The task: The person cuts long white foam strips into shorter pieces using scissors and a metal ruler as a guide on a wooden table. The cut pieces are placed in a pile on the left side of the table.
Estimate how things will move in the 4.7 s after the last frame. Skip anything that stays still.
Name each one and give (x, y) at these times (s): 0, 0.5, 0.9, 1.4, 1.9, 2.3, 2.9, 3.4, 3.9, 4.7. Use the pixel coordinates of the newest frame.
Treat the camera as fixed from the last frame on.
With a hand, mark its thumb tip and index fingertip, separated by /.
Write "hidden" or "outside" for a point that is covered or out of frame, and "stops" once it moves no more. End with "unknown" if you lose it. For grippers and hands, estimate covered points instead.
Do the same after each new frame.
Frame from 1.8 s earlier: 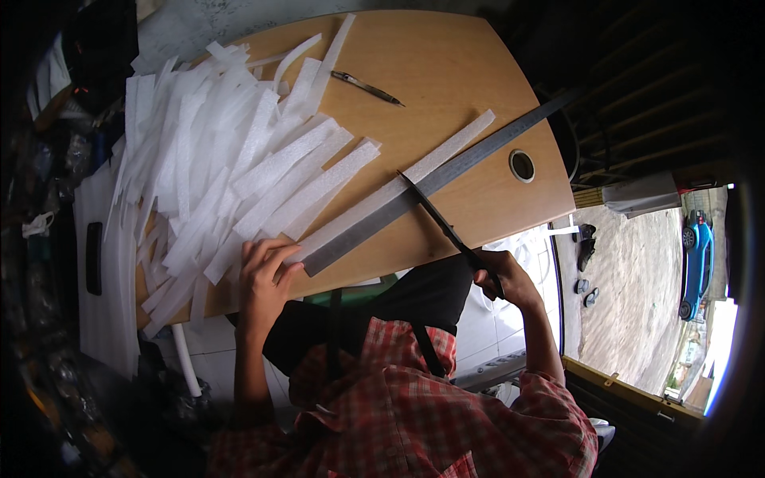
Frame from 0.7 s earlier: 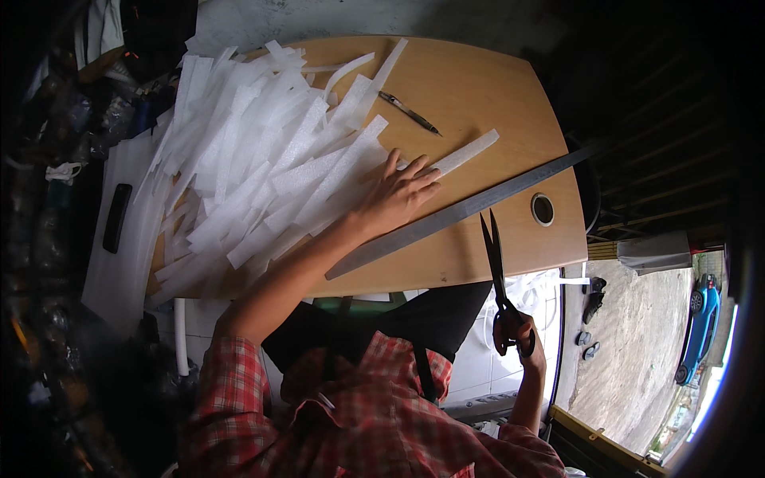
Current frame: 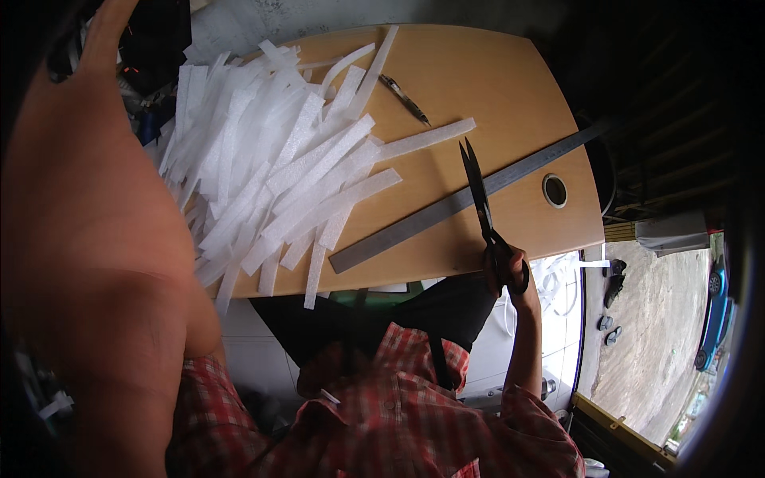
black scissors: (488, 227) (489, 232) (487, 229) (485, 229) (487, 230) (487, 230) (486, 228) (486, 226) (484, 229) (559, 304)
short white foam strip: (424, 139) (424, 139) (424, 139) (424, 139) (424, 139) (424, 139) (424, 139) (426, 139) (340, 138) hidden
short white foam strip: (325, 164) (325, 164) (325, 164) (312, 141) (316, 126) (330, 143) hidden hidden hidden hidden
right hand: (524, 260)/(488, 264) (529, 264)/(490, 274) (526, 260)/(487, 266) (522, 256)/(488, 268) (528, 253)/(493, 275) (529, 251)/(491, 273) (529, 249)/(494, 275) (529, 249)/(494, 272) (528, 251)/(491, 274) (560, 339)/(535, 323)

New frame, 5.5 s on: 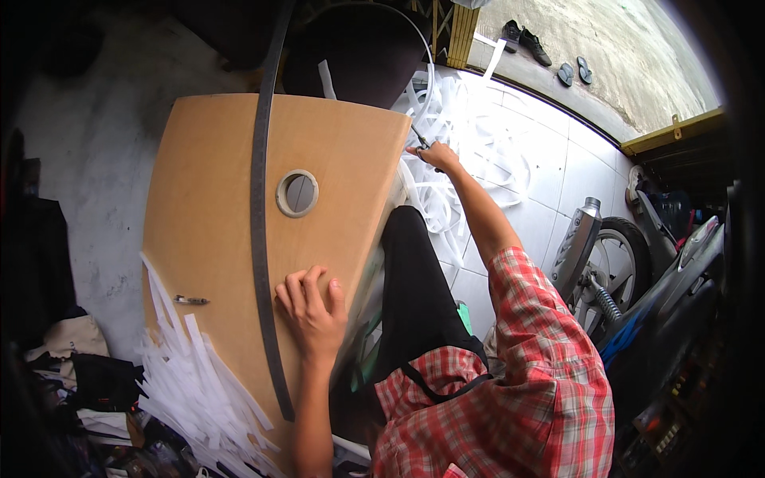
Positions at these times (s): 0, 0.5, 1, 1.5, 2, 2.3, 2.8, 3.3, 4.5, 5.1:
black scissors: (426, 146) (435, 158) (433, 152) (467, 89) (195, 359) (147, 370) hidden hidden (348, 328) (344, 333)
long white foam strip: (428, 66) (428, 66) (432, 67) (411, 17) (103, 262) (64, 268) (95, 150) (167, 75) (175, 255) (173, 259)
left hand: (333, 282)/(320, 270) (333, 281)/(322, 270) (336, 280)/(324, 267) (339, 269)/(329, 260) (192, 321)/(147, 300) (175, 395)/(176, 388) (198, 424)/(209, 422) (222, 374)/(232, 374) (263, 372)/(267, 365) (281, 385)/(273, 375)
right hand: (403, 150)/(429, 162) (417, 161)/(447, 180) (418, 141)/(437, 157) (485, 88)/(489, 117) (250, 442)/(279, 344) (187, 459)/(217, 358) unknown

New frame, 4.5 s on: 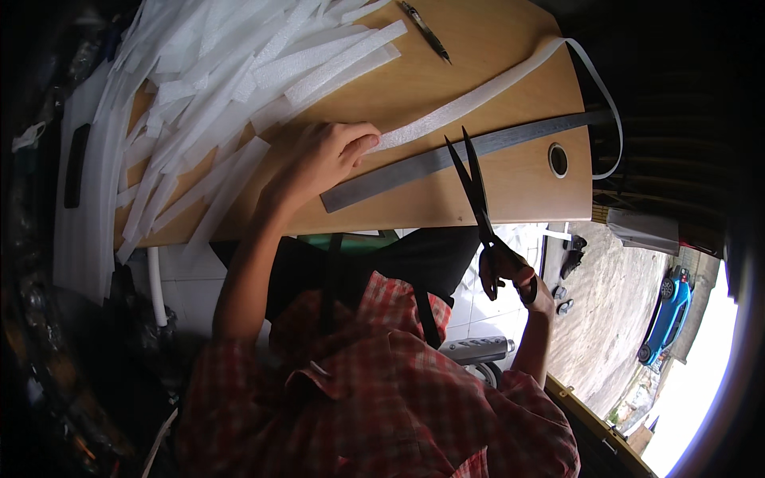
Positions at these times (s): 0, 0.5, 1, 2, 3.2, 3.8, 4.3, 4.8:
black scissors: (484, 227) (496, 230) (504, 220) (487, 206) (484, 230) (509, 221) (496, 207) (493, 207)
long white foam strip: (538, 57) (550, 66) (561, 70) (560, 63) (523, 112) (542, 110) (541, 105) (574, 87)
left hand: (378, 139)/(375, 138) (356, 165)/(373, 151) (389, 170)/(406, 148) (391, 155)/(402, 144) (325, 175)/(355, 156) (315, 184)/(348, 167) (304, 190)/(349, 171) (308, 188)/(346, 172)
right hand: (549, 278)/(499, 273) (542, 286)/(498, 276) (544, 266)/(505, 261) (512, 250)/(499, 245) (525, 283)/(485, 270) (550, 265)/(513, 267) (523, 241)/(504, 247) (514, 237)/(508, 253)

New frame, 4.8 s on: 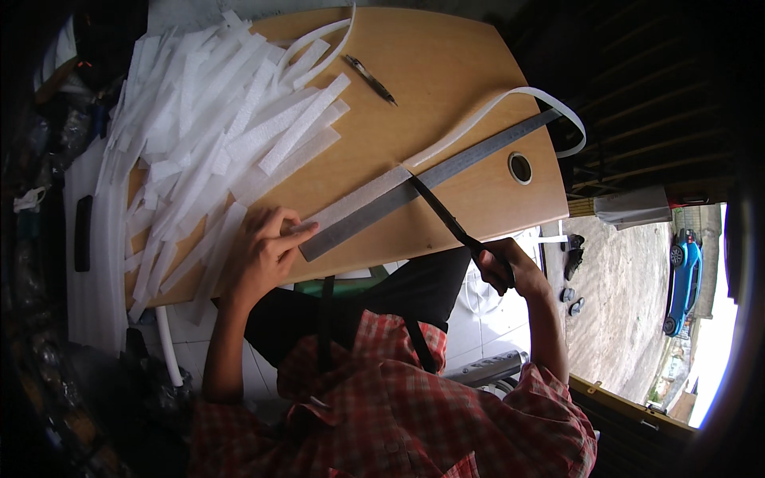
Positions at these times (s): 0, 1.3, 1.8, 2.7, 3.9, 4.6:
black scissors: (458, 229) (461, 260) (463, 250) (460, 233) (466, 254) (459, 244)
long white foam strip: (508, 93) (466, 155) (442, 150) (483, 129) (514, 116) (458, 160)
short white foam strip: (353, 201) (312, 165) (312, 165) (312, 165) hidden hidden
left hand: (289, 244)/(319, 225) (330, 216)/(339, 207) (304, 236)/(310, 225) (329, 220)/(352, 203) (405, 122)/(410, 96) (309, 222)/(317, 212)
right hand: (481, 253)/(484, 269) (505, 297)/(476, 306) (503, 286)/(477, 293) (490, 262)/(477, 275) (511, 295)/(473, 307) (495, 273)/(467, 287)

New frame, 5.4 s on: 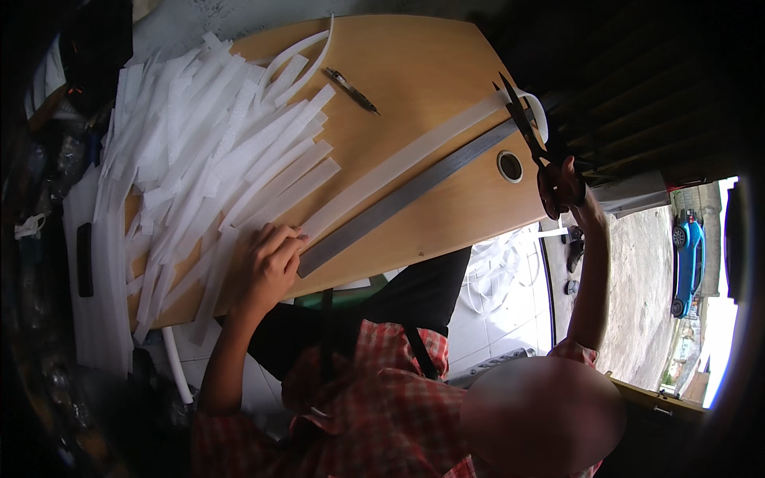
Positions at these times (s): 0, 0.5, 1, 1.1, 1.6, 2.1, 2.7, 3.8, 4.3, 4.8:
black scissors: (534, 148) (564, 122) (580, 99) (582, 91) (571, 119) (598, 145) (630, 194) (457, 237) (438, 226) (465, 243)
long white foam strip: (442, 134) (463, 122) (466, 112) (465, 105) (454, 128) (449, 156) (442, 157) (437, 159) (474, 142) (473, 143)
left hand: (294, 248)/(303, 241) (293, 251)/(300, 243) (292, 251)/(299, 244) (291, 253)/(300, 243) (291, 252)/(299, 241) (289, 252)/(297, 245) (306, 252)/(305, 247) (320, 243)/(321, 237) (310, 238)/(305, 228) (388, 143)/(386, 121)
right hand: (573, 158)/(551, 196) (593, 129)/(574, 166) (596, 104)/(584, 133) (597, 99)/(589, 127) (582, 124)/(579, 148) (611, 136)/(596, 155) (639, 174)/(629, 170) (486, 257)/(478, 264) (463, 260)/(467, 260) (514, 286)/(464, 277)

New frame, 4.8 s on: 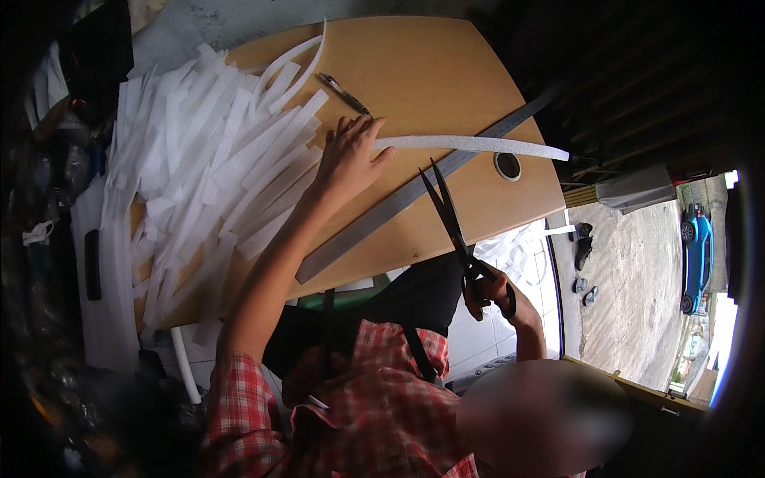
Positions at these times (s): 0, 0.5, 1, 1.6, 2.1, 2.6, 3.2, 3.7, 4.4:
black scissors: (460, 245) (436, 254) (436, 241) (441, 237) (443, 237) (444, 238) (441, 240) (423, 257) (455, 260)
long white foam strip: (469, 143) (434, 163) (418, 170) (409, 173) (412, 172) (412, 173) (414, 174) (465, 150) (463, 149)
short white foam strip: hidden hidden hidden hidden hidden hidden (347, 220) (257, 158) (265, 150)
left hand: (384, 146)/(381, 124) (312, 211)/(312, 206) (289, 244)/(290, 237) (300, 241)/(302, 233) (300, 243)/(300, 235) (300, 242)/(300, 234) (300, 242)/(300, 235) (236, 204)/(234, 193) (397, 173)/(391, 169)
right hand: (508, 289)/(461, 279) (467, 290)/(445, 277) (465, 266)/(458, 274) (474, 265)/(465, 271) (474, 262)/(464, 271) (482, 264)/(464, 268) (464, 266)/(463, 272) (462, 293)/(434, 272) (495, 293)/(466, 294)

